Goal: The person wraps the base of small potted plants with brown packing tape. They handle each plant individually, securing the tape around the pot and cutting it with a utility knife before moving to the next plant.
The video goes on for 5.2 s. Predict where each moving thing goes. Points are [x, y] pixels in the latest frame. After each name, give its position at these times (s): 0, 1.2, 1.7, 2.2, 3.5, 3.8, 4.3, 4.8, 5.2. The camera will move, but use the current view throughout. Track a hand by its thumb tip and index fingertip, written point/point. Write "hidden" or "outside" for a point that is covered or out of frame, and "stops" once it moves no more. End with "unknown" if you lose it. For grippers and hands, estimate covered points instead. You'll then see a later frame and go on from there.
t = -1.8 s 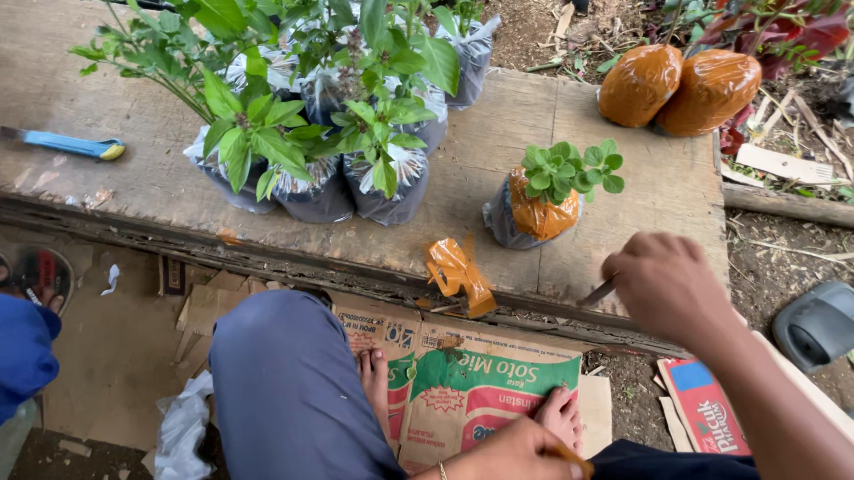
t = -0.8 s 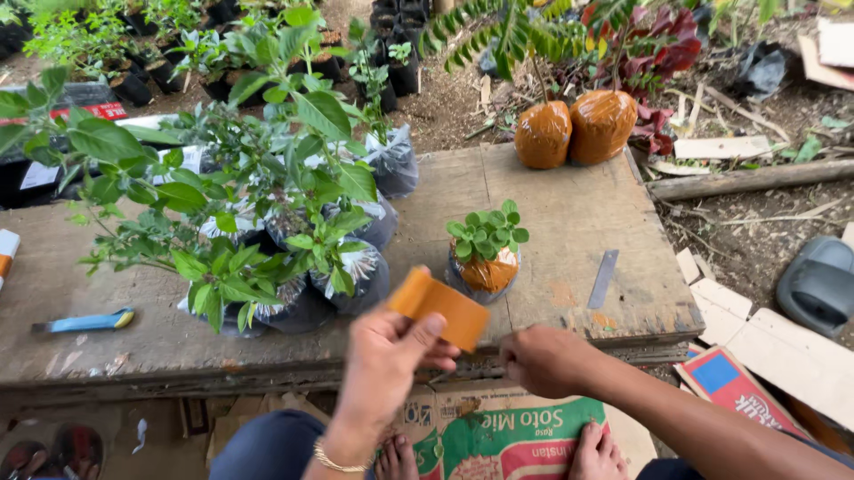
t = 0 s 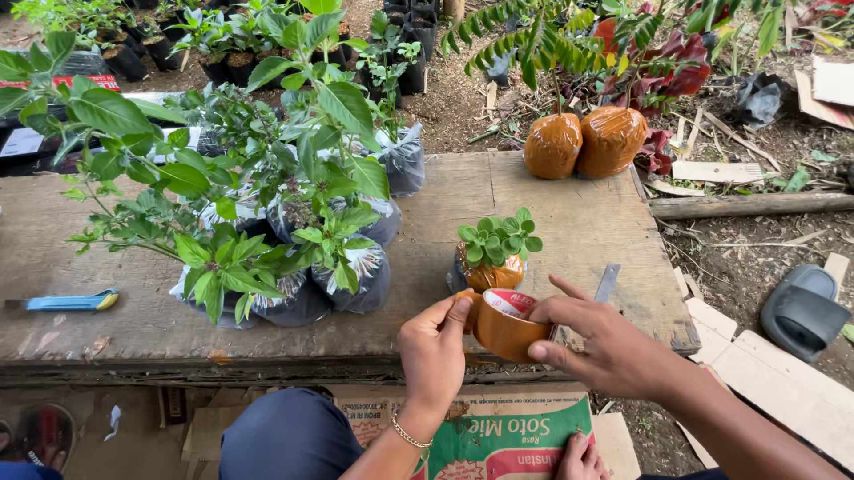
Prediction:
roll of brown packing tape: [511, 325] [543, 278] [541, 277] [534, 269] [484, 297] [490, 331] [516, 363] [522, 373] [527, 372]
small round-leaved plant in taped bag: [488, 269] [488, 269] [488, 269] [488, 269] [489, 239] [507, 267] [502, 278] stops
loose metal cutter blade: [607, 283] [607, 283] [607, 283] [607, 283] [607, 283] [607, 283] [607, 283] [617, 305] [609, 340]
left hand: [466, 300]/[472, 293] [475, 272]/[470, 278] [480, 270]/[471, 278] [467, 254]/[463, 267] [497, 262]/[486, 216] [506, 296]/[502, 252] [489, 305]/[439, 273] [505, 344]/[509, 332] [516, 350]/[515, 332]
right hand: [531, 350]/[532, 328] [522, 268]/[553, 275] [525, 266]/[553, 270] [518, 258]/[555, 268] [490, 317]/[488, 308] [495, 338]/[499, 339] [529, 328]/[531, 325] [641, 352]/[602, 296] [640, 352]/[615, 327]

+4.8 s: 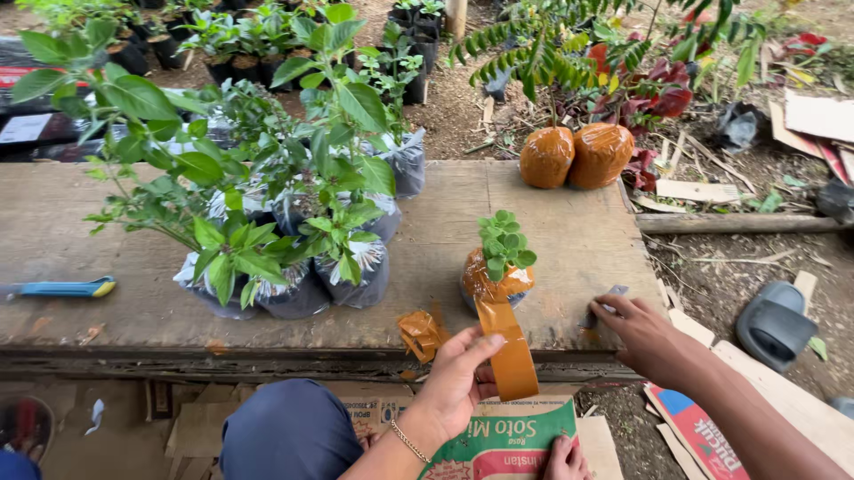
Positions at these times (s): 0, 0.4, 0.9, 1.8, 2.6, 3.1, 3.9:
roll of brown packing tape: [512, 369] [518, 368] [522, 367] [515, 370] [486, 354] [500, 358] [506, 351]
loose metal cutter blade: [603, 308] [597, 341] [520, 307] [568, 288] stops
left hand: [498, 340]/[501, 331] [508, 346]/[507, 330] [514, 346]/[509, 334] [513, 351]/[514, 341] [498, 364]/[478, 323] [473, 331]/[474, 330] [460, 319]/[465, 326]
right hand: [625, 356]/[589, 301] [623, 355]/[601, 331] [558, 325]/[538, 306] [482, 304]/[488, 242] [512, 317]/[537, 279] [525, 390]/[513, 359] [523, 376]/[518, 352]

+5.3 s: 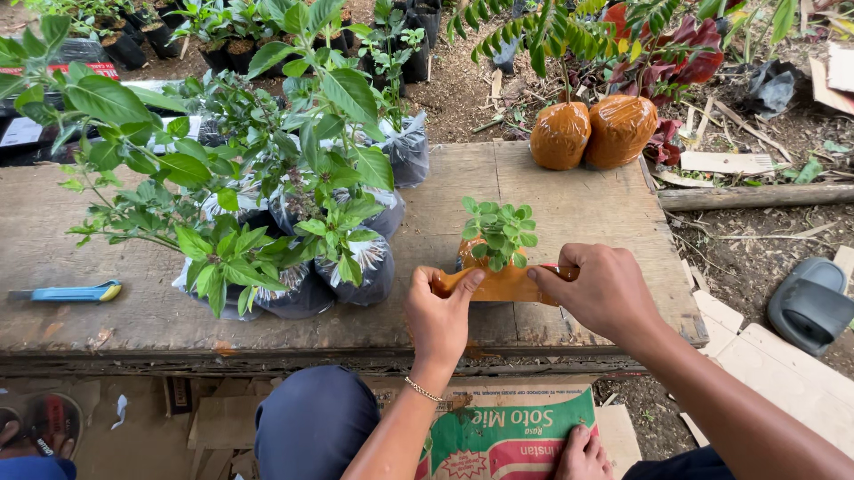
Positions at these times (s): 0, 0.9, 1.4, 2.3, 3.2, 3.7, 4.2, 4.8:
roll of brown packing tape: [555, 283] [550, 279] [551, 278] [539, 301] [506, 338] [519, 349] stops
loose metal cutter blade: [587, 289] [587, 289] [587, 289] [587, 289] [587, 289] [581, 305] [496, 295] [549, 284]
left hand: [480, 270]/[447, 287] [475, 262]/[443, 281] [467, 257]/[452, 277] [502, 274]/[472, 229] [515, 277]/[439, 214] [510, 319]/[509, 313] [522, 328]/[517, 314] [519, 325]/[514, 309]
right hand: [533, 274]/[571, 284] [535, 267]/[566, 279] [531, 266]/[554, 282] [528, 269]/[543, 292] [545, 299]/[546, 295] [602, 305]/[605, 289] [550, 301]/[523, 284] [510, 279]/[525, 217]

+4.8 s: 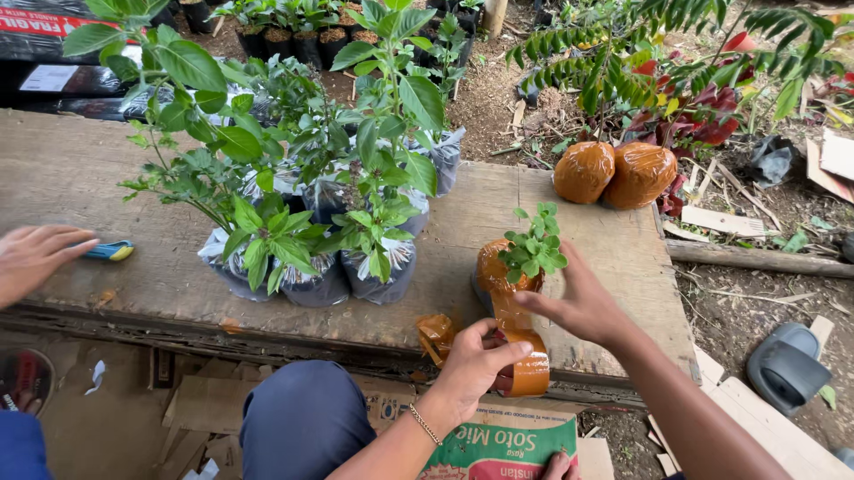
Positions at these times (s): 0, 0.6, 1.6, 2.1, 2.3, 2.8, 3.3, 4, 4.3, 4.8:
roll of brown packing tape: [524, 368] [499, 441] [533, 316] [552, 314] [552, 316] [533, 375] [533, 374] [516, 362] [514, 353] [558, 361]
small round-leaved plant in taped bag: [508, 272] [505, 271] [511, 310] [511, 310] [511, 310] [511, 310] [511, 310] [521, 304] [505, 306] [510, 323]
loose metal cutter blade: [564, 309] [588, 309] stops
left hand: [526, 343]/[521, 328] [527, 435]/[527, 414] [534, 327]/[529, 279] [546, 260]/[545, 267] [535, 263]/[530, 263] [518, 256]/[497, 249] [509, 271]/[484, 266] [531, 276]/[504, 261] [543, 292]/[496, 297] [535, 285]/[526, 314]
right hand: [521, 298]/[541, 242] [482, 300]/[519, 249] [599, 329]/[588, 291] [564, 356]/[581, 339] [563, 350]/[572, 329] [528, 363]/[529, 367] [528, 350]/[532, 361] [518, 337]/[518, 350] [524, 333]/[520, 349] [566, 330]/[568, 358]

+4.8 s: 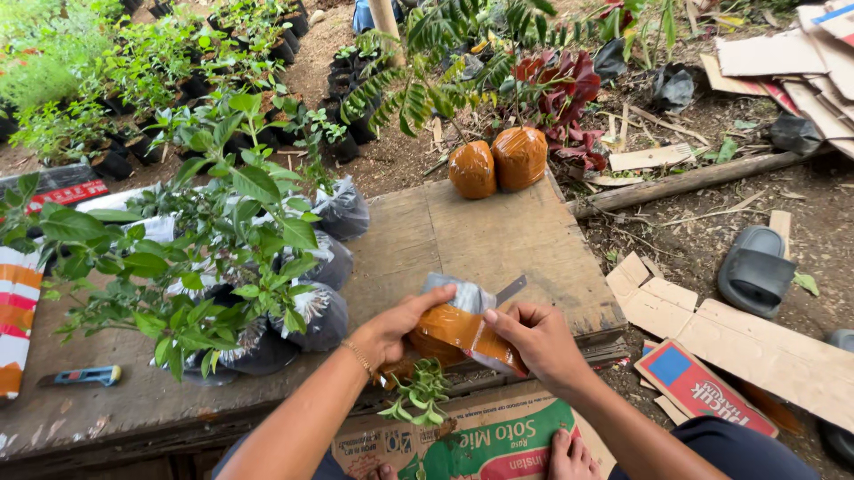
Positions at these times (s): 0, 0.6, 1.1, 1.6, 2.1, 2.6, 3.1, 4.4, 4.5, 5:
roll of brown packing tape: [498, 347] [467, 350] [456, 351] [399, 379] [458, 369] [408, 383] [456, 362] [451, 396] [454, 397] [399, 445]
small round-leaved plant in taped bag: [448, 327] [410, 356] [408, 352] [402, 354] [400, 380] [399, 364] [395, 384] [396, 408] [402, 401] [399, 392]
left hand: [454, 287]/[464, 313] [366, 331]/[413, 327] [341, 327]/[405, 316] [358, 331]/[420, 323] [329, 348]/[404, 326] [360, 346]/[414, 334] [328, 372]/[414, 337] [316, 386]/[423, 344] [326, 368]/[410, 330] [344, 392]/[415, 350]
right hand: [492, 317]/[504, 341] [450, 339]/[483, 347] [448, 321]/[484, 345] [402, 360]/[437, 370] [442, 345]/[488, 360] [404, 384]/[430, 378] [444, 375]/[495, 367] [444, 425]/[503, 412] [452, 414]/[500, 411] [432, 458]/[459, 458]

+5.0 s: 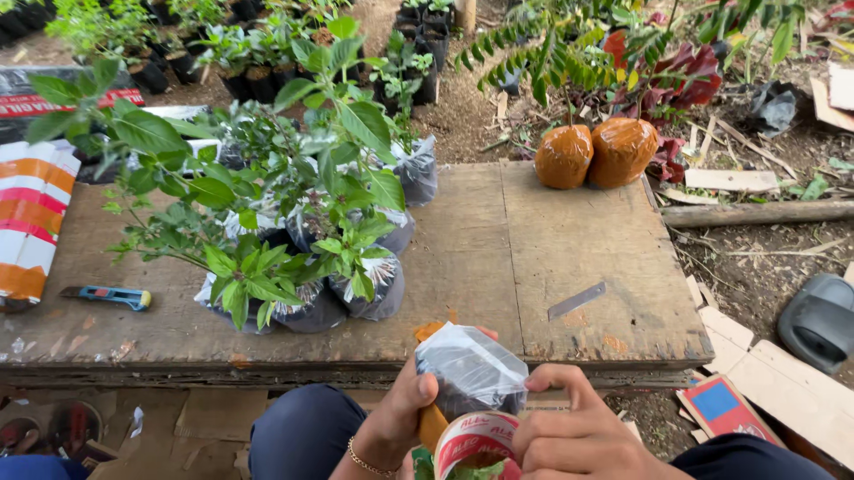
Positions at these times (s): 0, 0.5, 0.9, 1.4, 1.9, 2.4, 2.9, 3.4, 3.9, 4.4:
roll of brown packing tape: [480, 451] [557, 409] [523, 429] [548, 427] [552, 417] [502, 457] [562, 427] [512, 444] [573, 419] [550, 417]
small round-leaved plant in taped bag: [470, 387] [463, 402] [473, 379] [455, 412] [469, 399] [457, 396] [463, 410] [453, 393] [468, 426] [482, 351]
left hand: [424, 380]/[486, 343] [391, 368]/[496, 335] [439, 383]/[476, 329] [397, 380]/[497, 361] [397, 334]/[465, 350] [405, 403]/[479, 352] [398, 363]/[467, 349] [415, 416]/[468, 335] [398, 422]/[501, 377] [490, 279]/[495, 328]
right hand: [524, 476]/outside [562, 433]/[617, 443] [493, 465]/[541, 469] [547, 438]/[612, 462] [553, 433]/[600, 444] [530, 468]/outside outside/[594, 450] outside [557, 465]/[616, 455] [556, 396]/[558, 420]

